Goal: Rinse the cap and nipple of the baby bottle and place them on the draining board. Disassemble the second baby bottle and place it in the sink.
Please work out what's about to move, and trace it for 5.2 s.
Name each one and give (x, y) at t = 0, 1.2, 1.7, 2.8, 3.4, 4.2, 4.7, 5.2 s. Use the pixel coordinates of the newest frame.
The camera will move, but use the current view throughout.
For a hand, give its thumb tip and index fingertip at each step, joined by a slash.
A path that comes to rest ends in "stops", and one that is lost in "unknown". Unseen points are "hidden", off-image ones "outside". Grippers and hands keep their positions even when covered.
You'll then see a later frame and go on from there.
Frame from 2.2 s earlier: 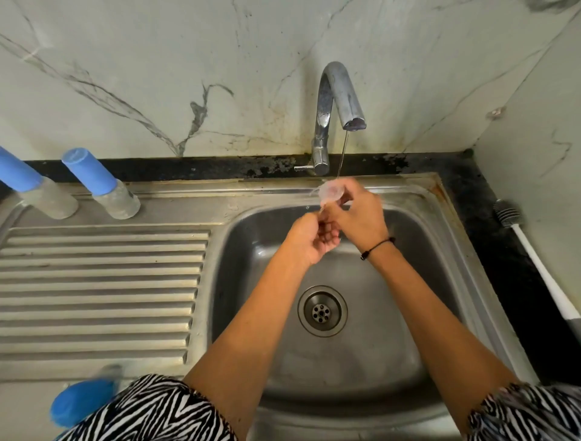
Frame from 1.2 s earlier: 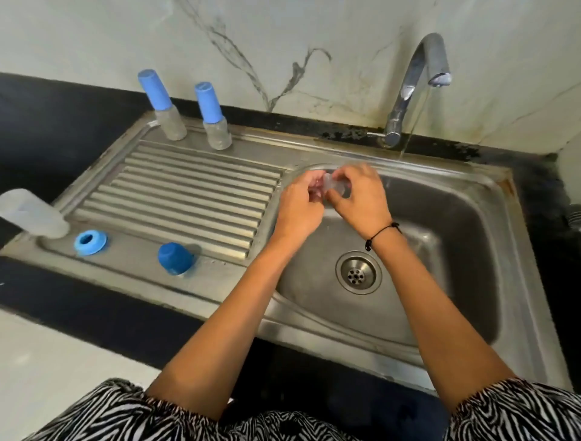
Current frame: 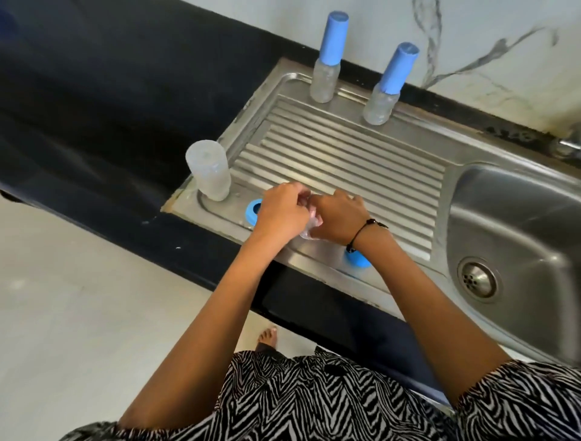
chrome tap lever: (563, 145) (563, 145) (565, 145) outside stops
clear baby bottle body with blue print: (380, 106) (380, 106) (380, 106) (380, 106) (381, 109) (479, 224) (568, 305) (532, 289)
tall light blue bottle cap: (399, 66) (399, 66) (399, 66) (399, 66) (402, 62) (570, 185) outside outside
small light blue screw ring: (389, 88) (389, 88) (389, 88) (389, 88) (385, 91) (511, 188) outside (567, 261)
left hand: (301, 205)/(309, 194) outside outside (495, 180)/(492, 174) (393, 92)/(385, 80) (567, 206)/(537, 184) outside outside
right hand: (305, 225)/(306, 210) outside outside/(558, 135) (490, 166)/(474, 162) (384, 68)/(415, 48) (562, 180)/(548, 174) outside (560, 290)/(569, 296)

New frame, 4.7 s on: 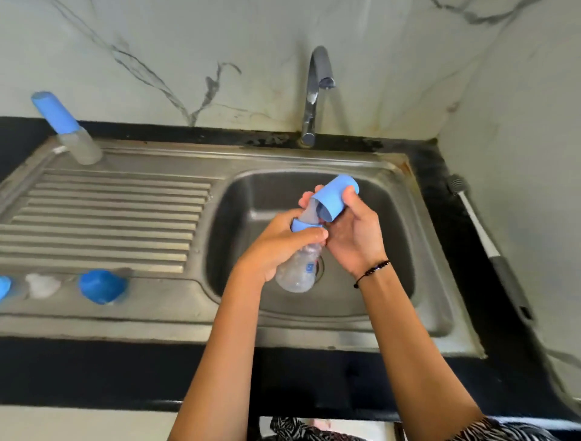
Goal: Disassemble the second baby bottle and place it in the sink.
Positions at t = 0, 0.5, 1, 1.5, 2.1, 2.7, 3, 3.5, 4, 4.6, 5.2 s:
clear baby bottle body with blue print: (299, 266) (307, 260) (295, 255) (294, 220) (287, 220) (286, 219) (285, 213) (280, 279) (278, 279) (266, 276) (266, 276)
tall light blue bottle cap: (335, 197) (336, 259) (335, 263) (333, 268) (330, 273) stops
small light blue screw ring: (307, 227) (306, 227) (295, 228) (304, 202) (299, 191) (301, 193) (308, 193) (314, 228) (309, 228) (295, 214) (291, 205)
clear narrow bottle nipple: (311, 212) (309, 213) (296, 210) (310, 190) (298, 171) (305, 177) (314, 180) hidden hidden (302, 206) hidden
left hand: (329, 237)/(326, 228) (328, 240)/(313, 229) (314, 232)/(305, 234) (310, 220)/(288, 201) (303, 210)/(293, 202) (304, 208)/(290, 201) (299, 205)/(292, 194) (285, 278)/(281, 265) (281, 273)/(278, 267) (291, 201)/(295, 207) (286, 191)/(289, 203)
right hand: (338, 185)/(313, 193) (323, 253)/(329, 255) (336, 245)/(340, 238) (290, 199)/(294, 205) (298, 164)/(298, 160) (284, 182)/(300, 181) (302, 190)/(299, 178) (309, 219)/(308, 218) (299, 221)/(304, 218) (294, 206)/(296, 199) (293, 195)/(286, 198)

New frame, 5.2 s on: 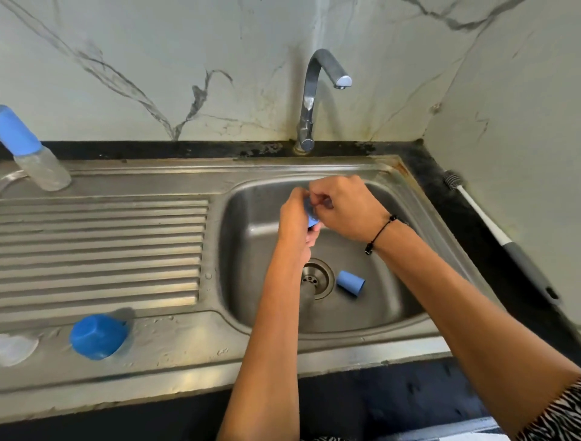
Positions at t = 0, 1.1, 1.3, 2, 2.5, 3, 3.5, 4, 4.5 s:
small light blue screw ring: (311, 214) (306, 212) (301, 204) (304, 215) (299, 211) (307, 217) (328, 238) (339, 249) (339, 266)
clear narrow bottle nipple: hidden hidden hidden hidden hidden (313, 204) (312, 243) hidden hidden
left hand: (307, 198)/(315, 211) (305, 201)/(306, 213) (304, 198)/(302, 208) (304, 204)/(302, 213) (298, 197)/(302, 207) (311, 196)/(312, 204) (310, 237)/(318, 236) (326, 278)/(325, 278) (333, 292)/(333, 289)
right hand: (321, 201)/(318, 205) (309, 193)/(311, 199) (313, 193)/(306, 194) (312, 210)/(303, 211) (302, 202)/(298, 197) (314, 212)/(313, 194) (318, 247)/(324, 227) (334, 255)/(336, 243) (339, 265)/(338, 259)

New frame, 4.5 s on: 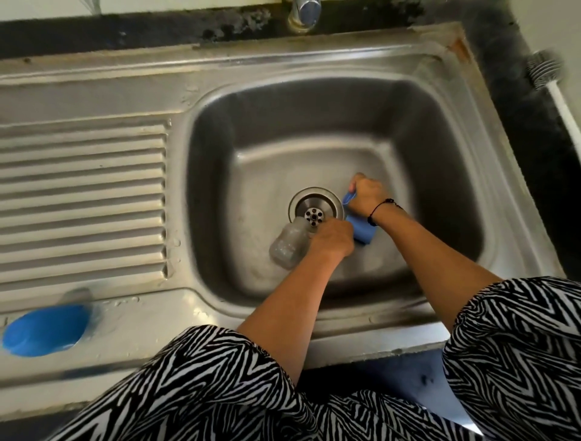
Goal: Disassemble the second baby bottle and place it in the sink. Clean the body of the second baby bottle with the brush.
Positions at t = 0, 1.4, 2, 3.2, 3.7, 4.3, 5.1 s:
clear baby bottle body with blue print: (290, 244) (290, 244) (290, 244) (295, 235) (255, 181) (245, 194) (217, 125)
small light blue screw ring: (350, 198) (315, 216) stops
white and grey bottle brush: (572, 130) (576, 170) (513, 163) (369, 210) (371, 170) (394, 177) (386, 170)
left hand: (341, 236)/(340, 230) (580, 182)/outside (556, 139)/(559, 132) (294, 235)/(279, 226) (274, 196)/(247, 170) (242, 182)/(222, 187) (237, 95)/(186, 95)
right hand: (350, 199)/(349, 191) outside (566, 152)/(561, 151) (352, 198)/(352, 204) (337, 153)/(363, 178) (346, 182)/(380, 196) (334, 174)/(361, 190)

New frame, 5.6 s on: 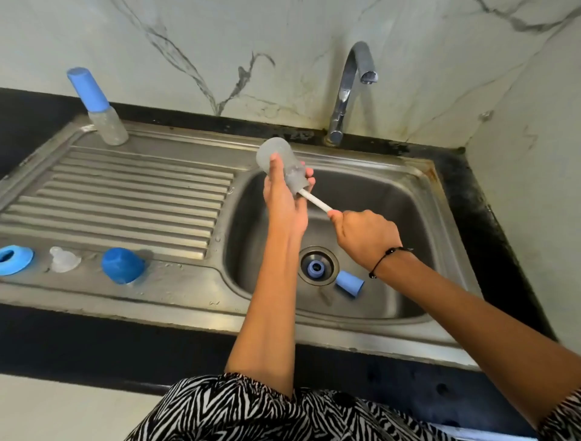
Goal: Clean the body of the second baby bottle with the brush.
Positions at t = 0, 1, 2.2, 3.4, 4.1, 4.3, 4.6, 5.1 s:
clear baby bottle body with blue print: (282, 165) (250, 182) (251, 169) (280, 162) (269, 167) (262, 164) (257, 157) (260, 167)
white and grey bottle brush: (360, 231) (348, 238) (352, 247) (368, 236) (345, 220) (350, 225) (351, 228) (357, 214)
left hand: (278, 156)/(290, 161) (244, 167)/(265, 170) (246, 152)/(262, 157) (290, 163)/(285, 158) (271, 161)/(276, 164) (263, 161)/(266, 159) (256, 155)/(269, 149) (266, 163)/(268, 163)
right hand: (329, 205)/(342, 225) (344, 236)/(328, 209) (350, 252)/(332, 229) (361, 229)/(350, 207) (347, 231)/(328, 205) (343, 214)/(328, 195) (342, 222)/(323, 224) (346, 221)/(340, 195)

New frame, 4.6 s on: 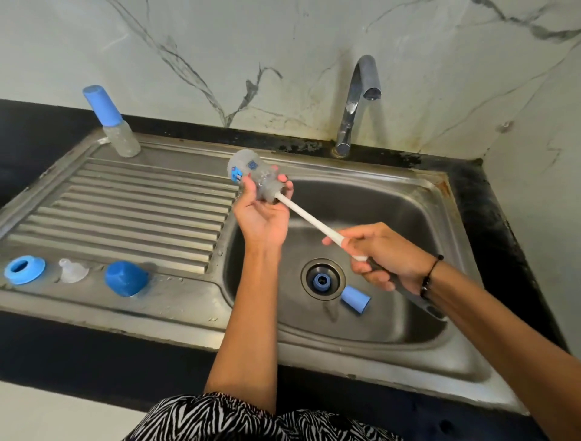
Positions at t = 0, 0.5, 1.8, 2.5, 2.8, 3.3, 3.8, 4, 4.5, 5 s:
clear baby bottle body with blue print: (255, 175) (259, 186) (281, 206) (273, 186) (287, 199) (272, 199) (263, 205) (269, 200) (272, 190) (272, 196)
white and grey bottle brush: (351, 248) (359, 234) (359, 257) (351, 252) (361, 247) (362, 251) (356, 257) (357, 258) (356, 248) (352, 248)
left hand: (256, 172)/(271, 165) (267, 179)/(270, 178) (268, 192)/(277, 198) (255, 169)/(272, 175) (261, 179)/(282, 188) (278, 181)/(269, 186) (266, 187)/(266, 189) (269, 182)/(282, 184) (250, 174)/(271, 176) (252, 178)/(275, 180)
right hand: (342, 243)/(323, 243) (346, 241)/(341, 213) (346, 249)/(341, 245) (337, 241)/(352, 263) (347, 237)/(356, 247) (347, 241)/(357, 240) (338, 245)/(349, 242) (346, 249)/(364, 272) (342, 234)/(356, 255) (330, 239)/(344, 243)

